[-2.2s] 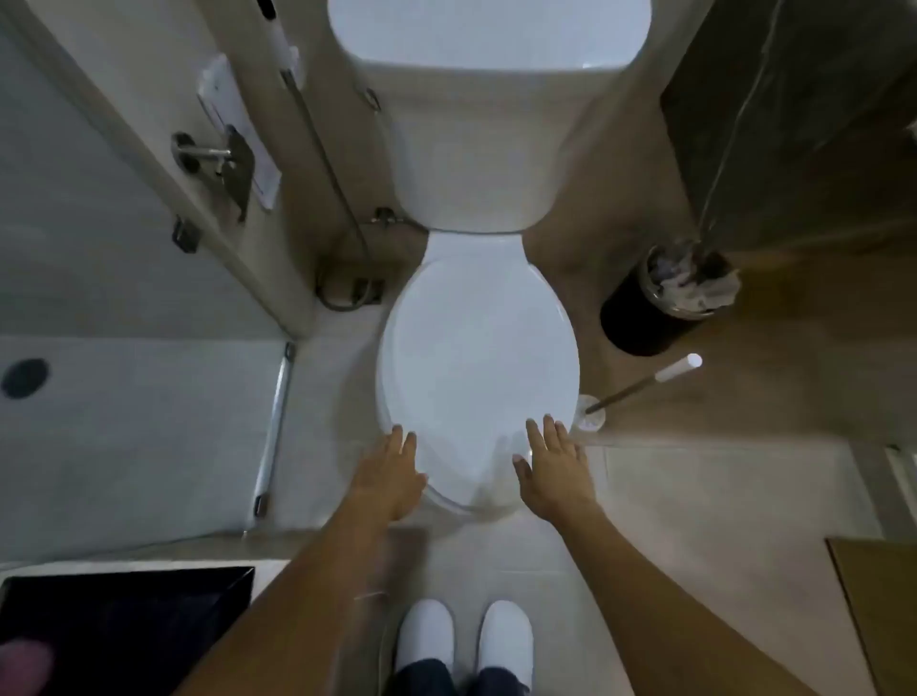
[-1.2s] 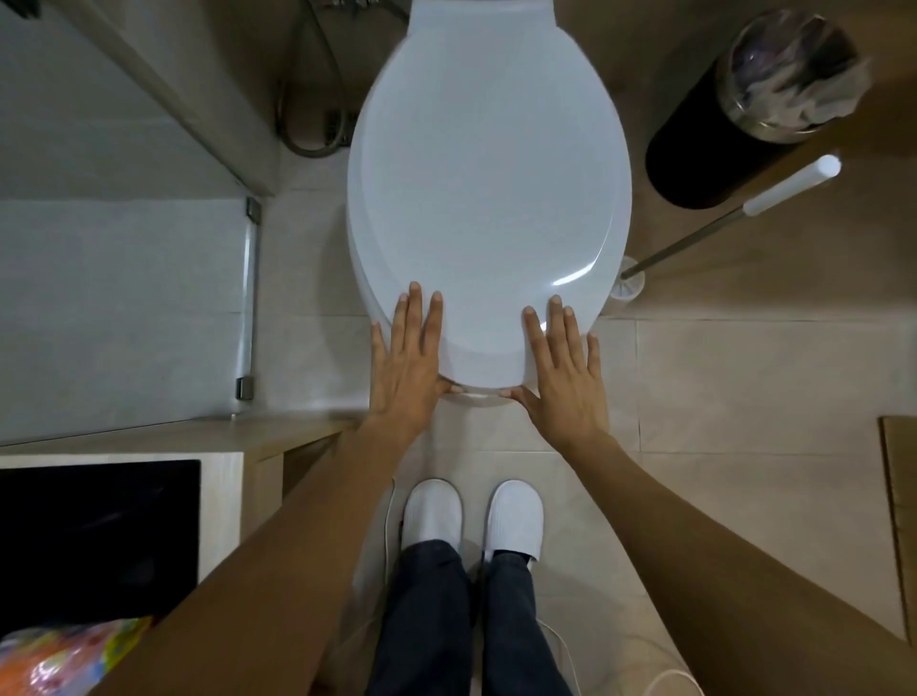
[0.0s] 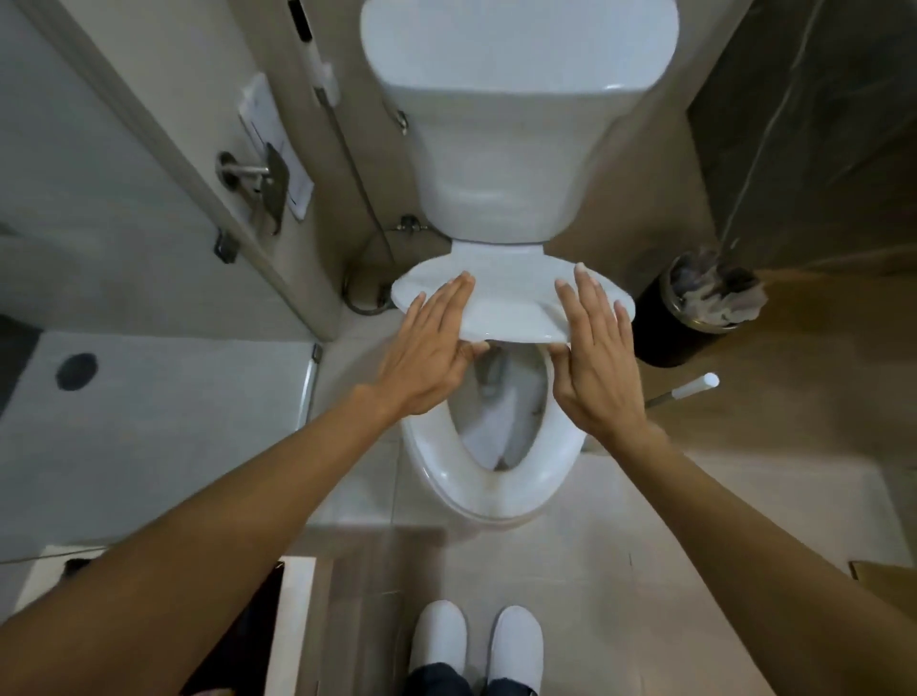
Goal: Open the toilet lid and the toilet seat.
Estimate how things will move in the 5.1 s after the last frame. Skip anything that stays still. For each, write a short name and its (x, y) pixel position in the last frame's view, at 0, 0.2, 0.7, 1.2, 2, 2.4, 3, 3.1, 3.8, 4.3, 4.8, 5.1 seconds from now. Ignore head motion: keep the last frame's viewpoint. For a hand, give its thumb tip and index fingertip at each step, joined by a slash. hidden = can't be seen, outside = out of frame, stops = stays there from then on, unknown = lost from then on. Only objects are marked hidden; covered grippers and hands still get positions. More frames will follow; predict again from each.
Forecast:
white toilet lid: (510, 297) (508, 237) (520, 153) (521, 130) (521, 161) stops
white toilet seat: (496, 431) (496, 431) (496, 431) (496, 431) (496, 431) (496, 431) (496, 431) (496, 431) (497, 405) (496, 402) (495, 402) (500, 395)
left hand: (485, 337)/(466, 279) (484, 239)/(463, 190) (499, 100)/(487, 35) (507, 48)/outside (499, 119)/(485, 60) (474, 321)/(453, 277) (471, 464)/(453, 423) (474, 485)/(458, 438) (469, 504)/(462, 438) (459, 506)/(459, 447) (457, 504)/(462, 452) (463, 488)/(464, 436)
right hand: (551, 333)/(562, 282) (569, 233)/(572, 189) (576, 54)/(591, 13) (564, 49)/outside (571, 128)/(606, 74) (560, 320)/(581, 277) (531, 461)/(547, 422) (525, 474)/(539, 433) (507, 510)/(521, 451) (516, 517)/(519, 464) (513, 511)/(519, 466) (522, 487)/(537, 450)

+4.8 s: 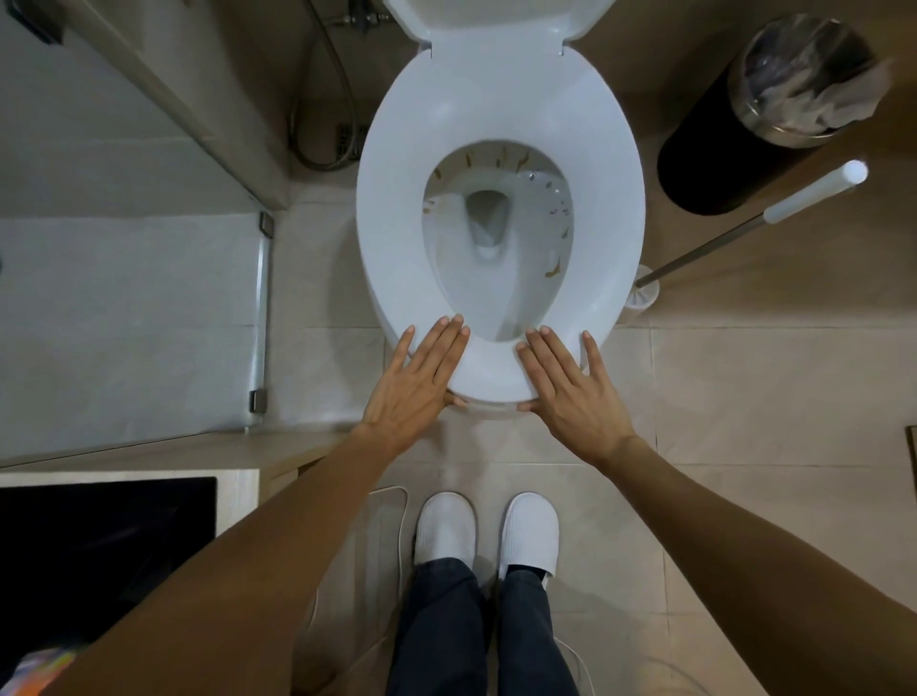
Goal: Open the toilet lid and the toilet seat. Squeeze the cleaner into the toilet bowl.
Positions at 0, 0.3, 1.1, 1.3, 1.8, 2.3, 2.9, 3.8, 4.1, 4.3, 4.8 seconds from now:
white toilet seat: (500, 230) (504, 225) outside outside outside outside outside stops
left hand: (452, 396)/(454, 326) (456, 370)/(454, 296) outside outside outside outside unknown
right hand: (528, 400)/(536, 341) (547, 363)/(567, 310) outside outside outside outside outside unknown

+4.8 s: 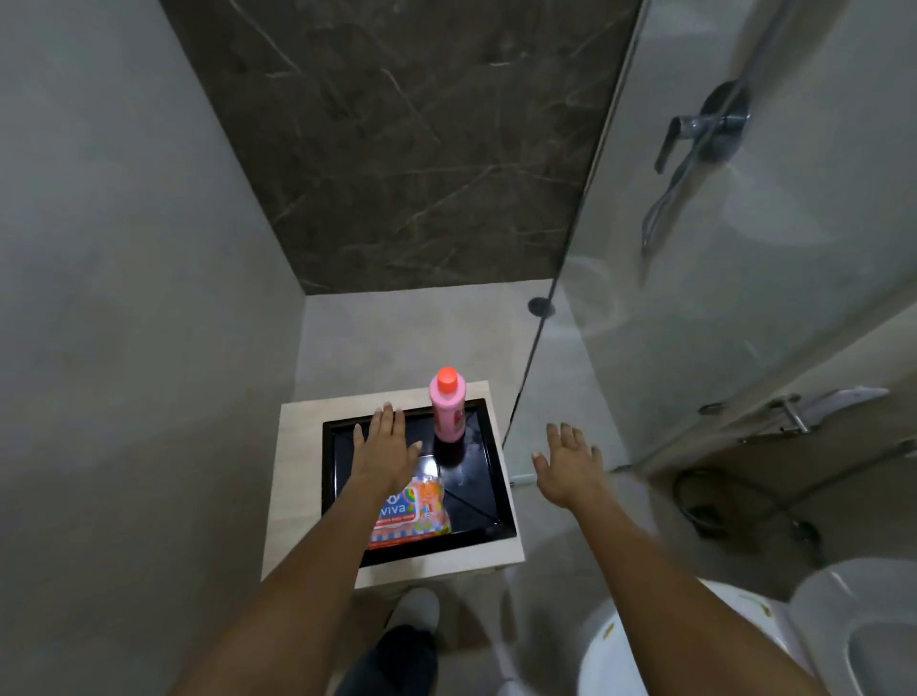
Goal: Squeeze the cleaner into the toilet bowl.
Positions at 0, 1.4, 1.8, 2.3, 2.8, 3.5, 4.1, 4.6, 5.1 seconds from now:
pink cleaner bottle: (449, 408) (412, 393) (426, 401) (518, 476) (686, 659) outside outside outside (729, 689)
orange bottle cap: (447, 379) (385, 376) (404, 378) (509, 453) (680, 610) (755, 692) (678, 636) (670, 631) (669, 618)
left hand: (417, 438)/(397, 405) (382, 376)/(385, 363) (404, 380)/(399, 372) (495, 453)/(516, 440) (671, 602)/(687, 587) (741, 689)/outside (673, 635)/(696, 632) (659, 628)/(684, 625) (660, 615)/(683, 610)
right hand: (537, 450)/(553, 420) (393, 412)/(424, 380) (410, 419)/(434, 394) (496, 492)/(531, 467) (649, 661)/(701, 636) outside outside outside (701, 684)/(756, 694)

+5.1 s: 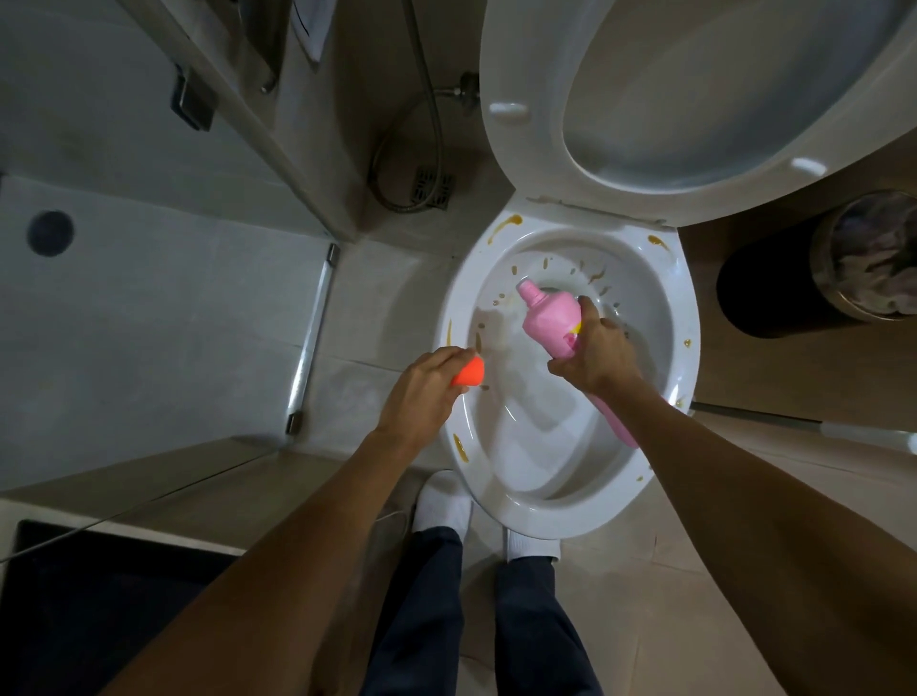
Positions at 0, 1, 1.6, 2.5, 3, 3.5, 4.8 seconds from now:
pink cleaner bottle: (566, 339) (566, 431) (660, 509) (682, 328) (608, 350) (583, 399) outside
orange bottle cap: (470, 372) (462, 384) (495, 397) (502, 359) (529, 288) (534, 357) outside
left hand: (460, 387)/(468, 348) (451, 400)/(459, 356) (482, 408)/(493, 364) (489, 373)/(500, 330) (513, 308)/(524, 261) (506, 369)/(545, 335) outside/(124, 647)
right hand: (550, 367)/(582, 302) (546, 458)/(563, 380) (625, 530)/(656, 455) (644, 353)/(696, 293) (573, 371)/(616, 303) (538, 415)/(584, 331) (287, 660)/(283, 495)

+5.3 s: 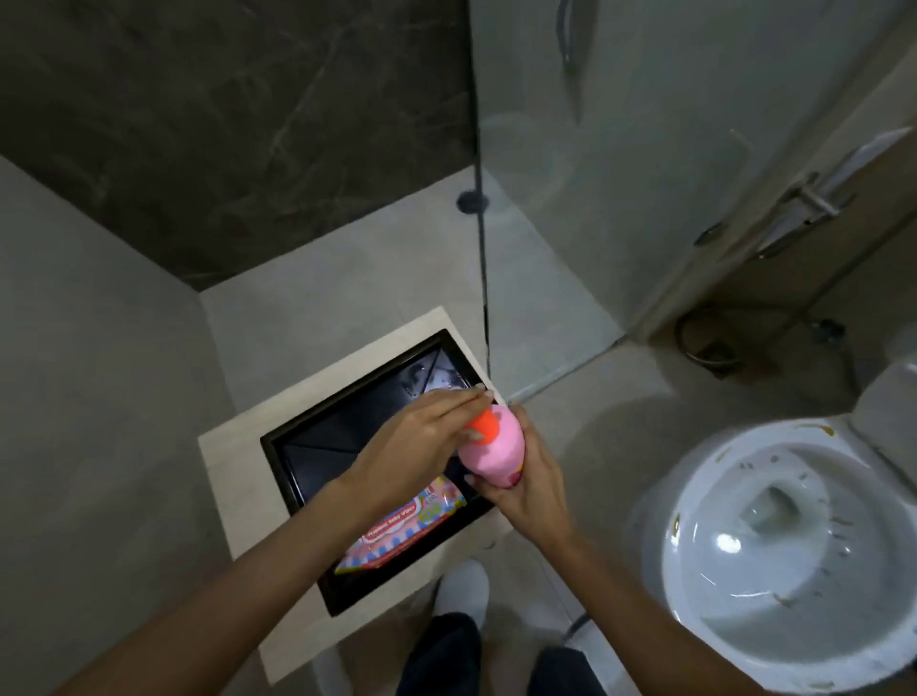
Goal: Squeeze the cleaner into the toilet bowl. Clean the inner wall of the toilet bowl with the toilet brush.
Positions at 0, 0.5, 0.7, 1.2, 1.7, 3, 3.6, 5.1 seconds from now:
pink cleaner bottle: (496, 451) (398, 381) (393, 370) (402, 361) (430, 368) (434, 383) (434, 383) hidden
orange bottle cap: (483, 425) (378, 360) (376, 353) (387, 340) (416, 349) (411, 354) (411, 354) hidden
left hand: (464, 432)/(485, 399) (368, 361)/(374, 337) (360, 355)/(374, 335) (376, 343)/(390, 324) (405, 357)/(420, 338) (647, 467)/(642, 408) outside outside
right hand: (467, 476)/(511, 406) (371, 404)/(417, 344) (364, 391)/(410, 338) (370, 379)/(413, 332) (395, 388)/(447, 332) (776, 514)/(820, 482) outside outside

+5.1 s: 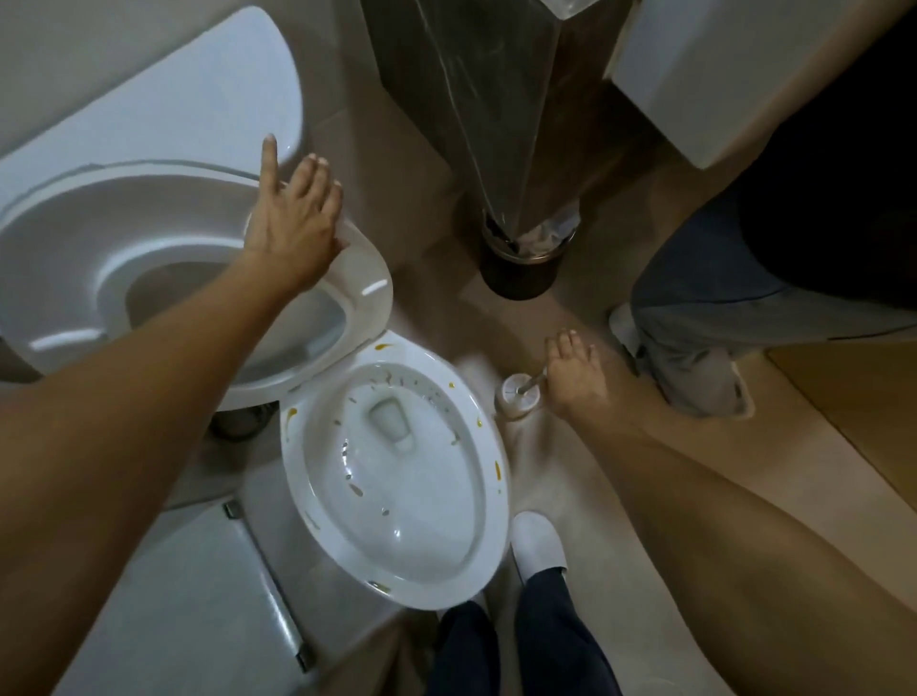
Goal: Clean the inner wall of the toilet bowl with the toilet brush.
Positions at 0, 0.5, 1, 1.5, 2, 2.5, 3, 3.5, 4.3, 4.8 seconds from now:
toilet brush with metal handle: (533, 383) (525, 387) (551, 392) (534, 460) (401, 503) (371, 487) (368, 489) (372, 472) (382, 528) (371, 517)
left hand: (345, 234)/(335, 173) (347, 225)/(335, 162) (316, 223)/(284, 153) (175, 237)/(125, 147) (153, 264)/(83, 164) (172, 264)/(75, 162) (172, 260)/(74, 159) (169, 261)/(73, 159) (177, 262)/(81, 160) (178, 264)/(74, 158)
right hand: (546, 376)/(554, 336) (539, 391)/(541, 392) (583, 406)/(583, 393) (616, 535)/(617, 524) (462, 551)/(470, 550) (409, 539)/(404, 515) (406, 525)/(403, 507) (409, 501)/(416, 495) (429, 571)/(417, 540) (411, 547)/(403, 520)

